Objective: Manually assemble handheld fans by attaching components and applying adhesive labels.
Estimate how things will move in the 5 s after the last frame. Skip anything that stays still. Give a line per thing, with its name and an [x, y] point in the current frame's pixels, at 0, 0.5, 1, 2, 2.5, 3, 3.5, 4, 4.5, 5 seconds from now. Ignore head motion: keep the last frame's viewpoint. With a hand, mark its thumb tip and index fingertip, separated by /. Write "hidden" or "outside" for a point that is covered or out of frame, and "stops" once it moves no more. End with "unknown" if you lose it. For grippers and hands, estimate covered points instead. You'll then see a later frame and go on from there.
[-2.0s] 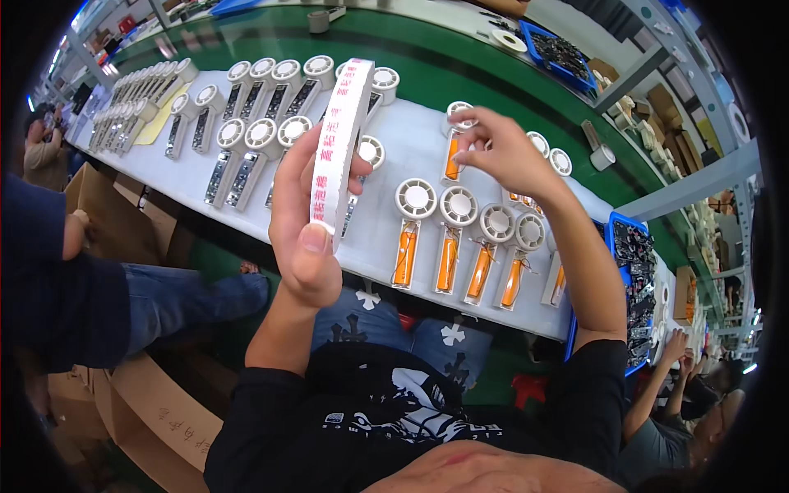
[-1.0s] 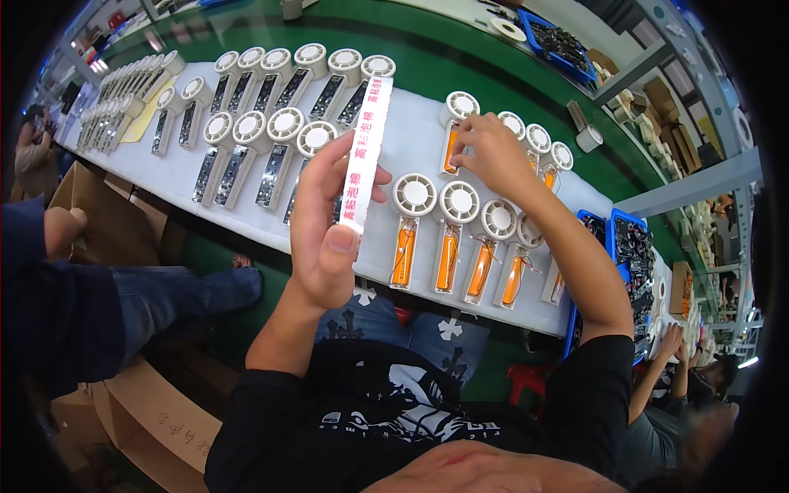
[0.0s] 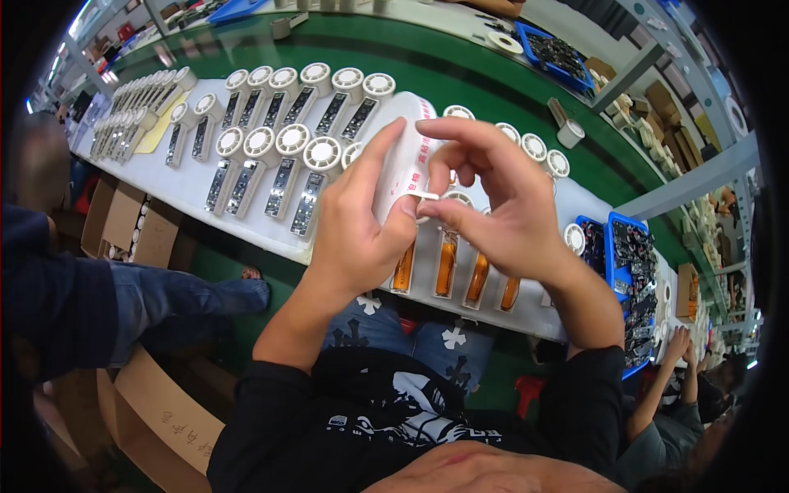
white foam tape roll with red print: [404, 158] [361, 174] [367, 180] [358, 193] [368, 189] [372, 165] [372, 190] [392, 194] [418, 208] [427, 210]
small piece of foam tape: [423, 196] [515, 165] [446, 235] [402, 279] stops
small piece of foam tape: hidden hidden hidden hidden hidden [456, 273] [443, 284] [445, 282] hidden hidden
left hand: [414, 203]/[389, 123] [332, 203]/[358, 141] [348, 240]/[354, 150] [372, 242]/[347, 159] [411, 235]/[378, 155] [372, 194]/[363, 137] [355, 222]/[361, 158] [377, 231]/[373, 166] [441, 269]/[435, 189] [452, 265]/[448, 188]
right hand: [429, 209]/[420, 137] [518, 181]/[505, 144] [452, 239]/[441, 211] [422, 282]/[407, 262] [431, 241]/[414, 205] [474, 277]/[467, 269] [451, 286]/[442, 262] [455, 286]/[452, 275] [470, 266]/[473, 229] [469, 282]/[485, 228]

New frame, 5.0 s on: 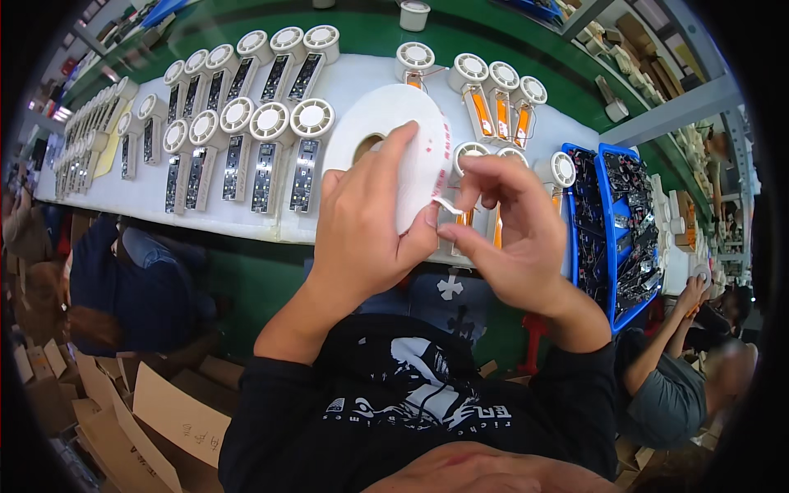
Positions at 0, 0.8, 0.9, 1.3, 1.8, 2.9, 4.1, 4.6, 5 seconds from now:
white foam tape roll with red print: [388, 158] [376, 158] [377, 157] [384, 159] [409, 166] [371, 162] [395, 171] [368, 173] [351, 231]
white handheld fan with orange battery: [611, 102] [611, 102] [611, 102] [611, 102] [611, 102] [611, 102] [611, 102] [611, 102] [529, 48]
small piece of foam tape: [449, 207] [461, 239] stops
left hand: [429, 214]/[408, 129] [355, 208]/[361, 126] [355, 211]/[361, 126] [372, 222]/[362, 124] [442, 241]/[431, 141] [356, 218]/[348, 129] [392, 240]/[373, 138] [399, 273]/[369, 179] [376, 303]/[376, 249]
right hand: [451, 231]/[459, 167] [470, 241]/[460, 202] [468, 237]/[459, 198] [471, 234]/[469, 213] [478, 245]/[490, 208] [512, 252]/[520, 216] [504, 248]/[508, 237] [593, 88]/[603, 96] [527, 49]/[549, 59]

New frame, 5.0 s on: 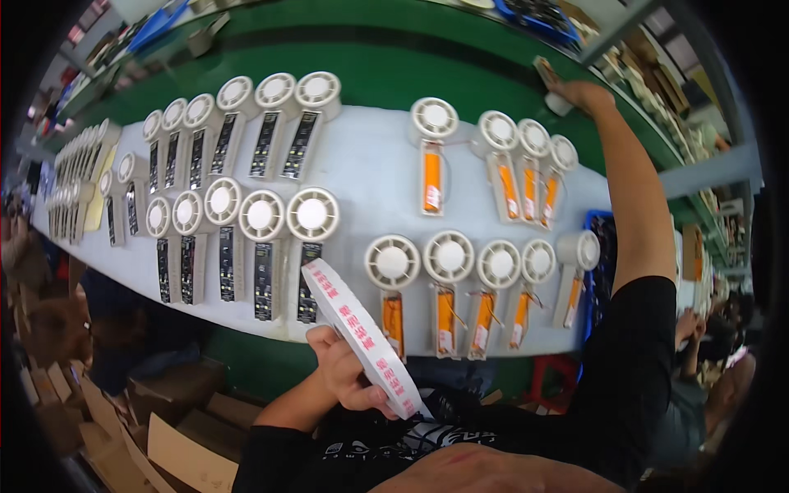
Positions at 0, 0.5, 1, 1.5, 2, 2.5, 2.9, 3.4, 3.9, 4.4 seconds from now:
white foam tape roll with red print: [365, 339] [347, 311] [244, 339] [224, 358] [277, 397] [251, 395] [249, 379] [252, 367] [275, 382] [433, 384]
white handheld fan with orange battery: [555, 90] [389, 54] [361, 161] [373, 147] stops
small piece of foam tape: hidden hidden hidden hidden [379, 353] [417, 146] [391, 170] [387, 183] [386, 180] [389, 215]
left hand: [393, 406]/[393, 366] [392, 406]/[365, 339] [339, 365]/[238, 286] [345, 330]/[229, 271] [360, 377]/[275, 277] [255, 409]/[250, 288] [246, 402]/[244, 286] [255, 398]/[252, 280] [282, 410]/[267, 282] [391, 426]/[383, 292]
right hand: [548, 85]/[568, 94] [422, 60]/[417, 19] [360, 124]/[298, 112] [381, 332]/[306, 348] [385, 372]/[315, 333] [421, 152]/[401, 89] [397, 170]/[387, 154] [391, 178]/[385, 168] [393, 178]/[384, 162] [507, 302]/[460, 301]

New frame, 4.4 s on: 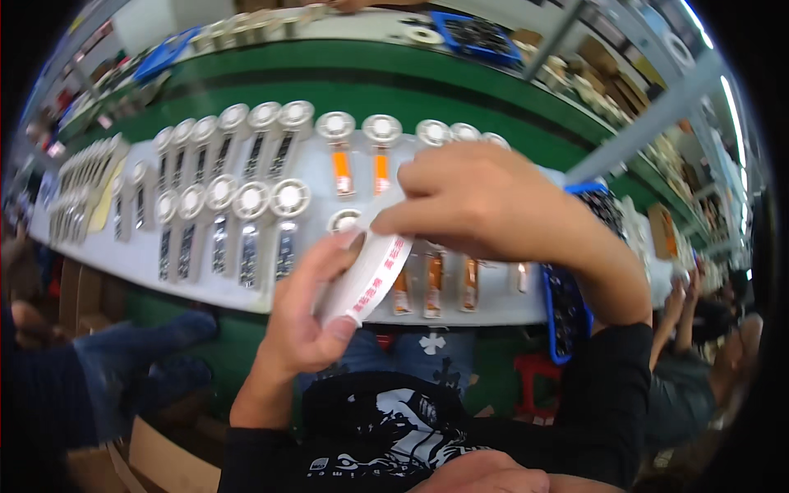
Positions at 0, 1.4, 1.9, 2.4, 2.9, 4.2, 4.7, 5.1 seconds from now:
white foam tape roll with red print: [370, 261] [557, 178] stops
left hand: [343, 319]/[340, 225] [366, 223]/[423, 194] [285, 262]/[313, 175] [262, 267]/[291, 175] [241, 319]/[252, 208] [272, 340]/[279, 341] [282, 335]/[287, 330] [317, 345]/[327, 338]
right hand: [437, 230]/[392, 218] [458, 340]/[454, 269] [348, 375]/[356, 286] [343, 378]/[348, 279] [315, 393]/[321, 292] [328, 358]/[307, 355] [361, 355]/[346, 366] [464, 358]/[462, 349]

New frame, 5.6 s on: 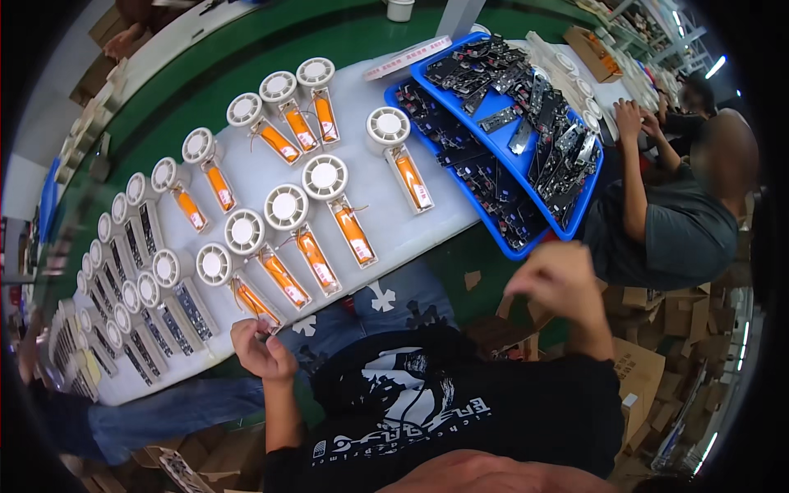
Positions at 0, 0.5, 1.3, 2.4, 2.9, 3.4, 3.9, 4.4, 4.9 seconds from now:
small black circuit board: hidden [511, 120] [242, 364] [249, 307] [253, 309] [259, 322] [255, 308] [232, 308] [241, 310]
left hand: [272, 337]/[249, 322] [263, 356]/[243, 333] [253, 376]/[253, 343] [276, 303]/[244, 277] [281, 308]/[254, 280] [275, 317]/[254, 300] [272, 296]/[252, 285] [232, 302]/[243, 285] [226, 300]/[234, 274]
right hand: [510, 284]/[519, 280] [511, 130]/[499, 116] [294, 349]/[279, 342] [240, 271]/[238, 268] [239, 279]/[239, 272] [242, 275]/[243, 265] [244, 279]/[242, 269] [241, 283]/[233, 280] [245, 283]/[229, 282]

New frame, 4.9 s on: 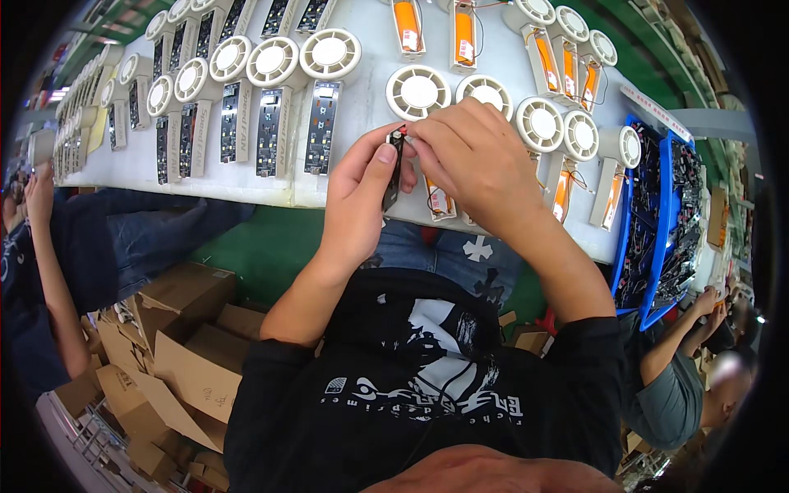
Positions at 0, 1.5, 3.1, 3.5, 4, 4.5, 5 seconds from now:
small black circuit board: [393, 169] [406, 165] [397, 167] [398, 170] [402, 184] [415, 179] [462, 143]
left hand: [385, 145]/[409, 125] [413, 162]/[414, 136] [394, 146]/[410, 129] [405, 150]/[409, 130] [411, 161]/[422, 144] [417, 169]/[421, 137] [421, 128]/[448, 87]
right hand: [426, 146]/[420, 131] [438, 146]/[433, 132] [425, 136]/[417, 122] [430, 144]/[424, 134] [436, 149]/[418, 135] [442, 149]/[437, 128] [463, 164]/[469, 136]

